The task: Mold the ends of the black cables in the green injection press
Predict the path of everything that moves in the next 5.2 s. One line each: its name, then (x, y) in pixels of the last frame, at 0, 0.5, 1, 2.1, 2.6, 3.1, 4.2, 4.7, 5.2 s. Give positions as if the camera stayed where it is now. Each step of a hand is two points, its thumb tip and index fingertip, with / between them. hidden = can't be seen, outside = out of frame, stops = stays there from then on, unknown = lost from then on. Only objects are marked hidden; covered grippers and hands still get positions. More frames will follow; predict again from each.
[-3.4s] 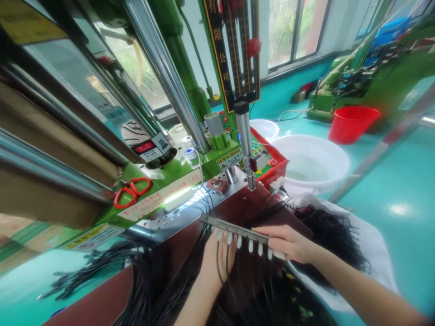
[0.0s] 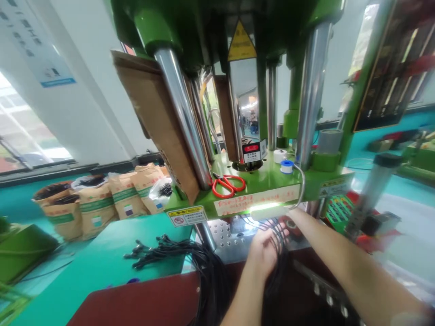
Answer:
metal fixture bar: (326, 287) (326, 287) (326, 287) (326, 287) (326, 287) (327, 276) hidden hidden hidden
bunch of black cables: (277, 237) (279, 238) (285, 250) (116, 278) (164, 263) hidden hidden hidden hidden
bunch of black cables: hidden hidden hidden outside outside outside (270, 242) stops
left hand: (273, 229)/(273, 219) (269, 225)/(276, 219) (283, 235)/(290, 236) (121, 256)/(118, 269) (176, 255)/(175, 275) outside (268, 224)/(273, 225) (269, 224)/(274, 226) (252, 213)/(256, 220)

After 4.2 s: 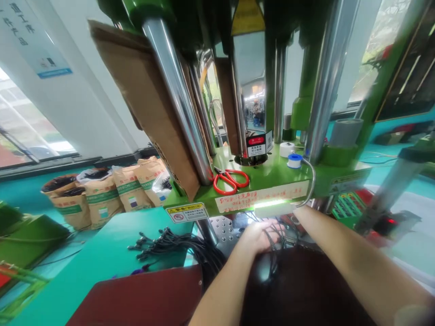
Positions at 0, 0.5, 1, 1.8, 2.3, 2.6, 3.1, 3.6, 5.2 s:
bunch of black cables: (275, 239) (276, 239) (275, 238) (269, 236) (269, 236) (272, 240) (271, 238) (272, 235) (264, 242)
left hand: (272, 220)/(277, 222) (273, 221)/(278, 222) (255, 209)/(259, 215) (246, 214)/(245, 210) (248, 215)/(250, 213) (260, 213)/(255, 209) (260, 211)/(259, 208) (259, 217)/(256, 208) unknown

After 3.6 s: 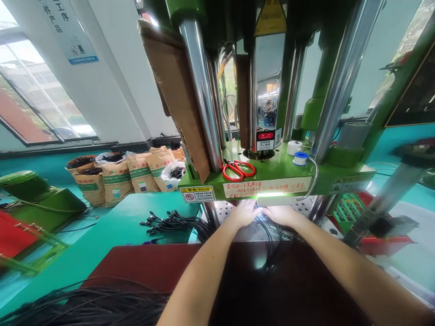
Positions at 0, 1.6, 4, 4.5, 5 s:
bunch of black cables: (271, 228) (262, 230) (272, 249) stops
right hand: (263, 208)/(263, 207) (247, 189)/(246, 186) outside outside (419, 314)/(390, 287)

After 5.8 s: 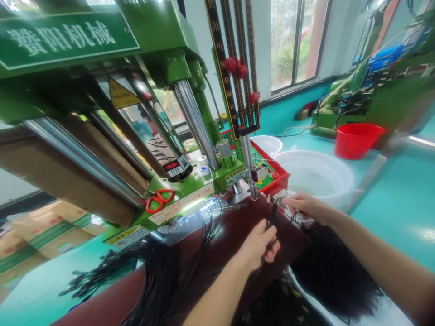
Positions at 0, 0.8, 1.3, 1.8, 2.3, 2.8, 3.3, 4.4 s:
metal fixture bar: (235, 207) (235, 207) (235, 207) (235, 207) (236, 204) (245, 217) (256, 219) (255, 219)
bunch of black cables: (270, 228) (276, 236) (265, 240) (256, 240) (246, 241) (238, 257) (255, 255) (251, 258)
left hand: (278, 228)/(273, 233) (280, 227)/(278, 230) (267, 223)/(271, 228) (249, 218)/(253, 222) (241, 217)/(245, 228) (238, 234)/(238, 242) (262, 235)/(256, 241) (257, 231)/(253, 240)
right hand: (280, 198)/(293, 212) (267, 202)/(259, 204) (246, 212)/(238, 213) unknown

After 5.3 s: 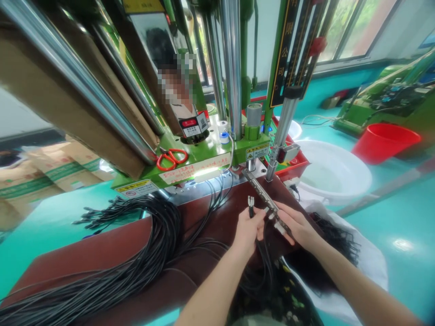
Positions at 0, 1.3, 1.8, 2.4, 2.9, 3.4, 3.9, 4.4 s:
metal fixture bar: (266, 201) (268, 200) (263, 206) (261, 206) (261, 208) (258, 211) (257, 210) (253, 213)
bunch of black cables: (260, 235) (255, 240) (260, 244) (260, 246) (260, 246) (258, 250) stops
left hand: (266, 208)/(258, 215) (241, 200)/(247, 204) (256, 207)/(256, 214) (246, 203)/(250, 213) (249, 204)/(247, 213) (245, 204)/(246, 215) (242, 205)/(246, 224) (239, 205)/(236, 225)
right hand: (277, 209)/(268, 202) (277, 209)/(269, 201) (274, 212)/(265, 204) (273, 215)/(264, 204) (274, 216)/(264, 205) (271, 219)/(262, 208) (274, 217)/(262, 208) (270, 221)/(260, 210)

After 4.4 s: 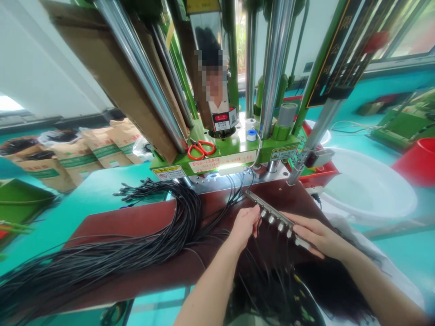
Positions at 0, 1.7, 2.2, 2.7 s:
metal fixture bar: (275, 214) (252, 198) stops
bunch of black cables: (235, 196) (238, 187) stops
bunch of black cables: (272, 252) (249, 217) stops
left hand: (260, 204)/(255, 223) (236, 165)/(241, 164) (240, 170)/(243, 167) (240, 174)/(241, 165)
right hand: (291, 225)/(279, 213) (244, 175)/(247, 182) (248, 177)/(242, 181) (249, 178)/(242, 179)

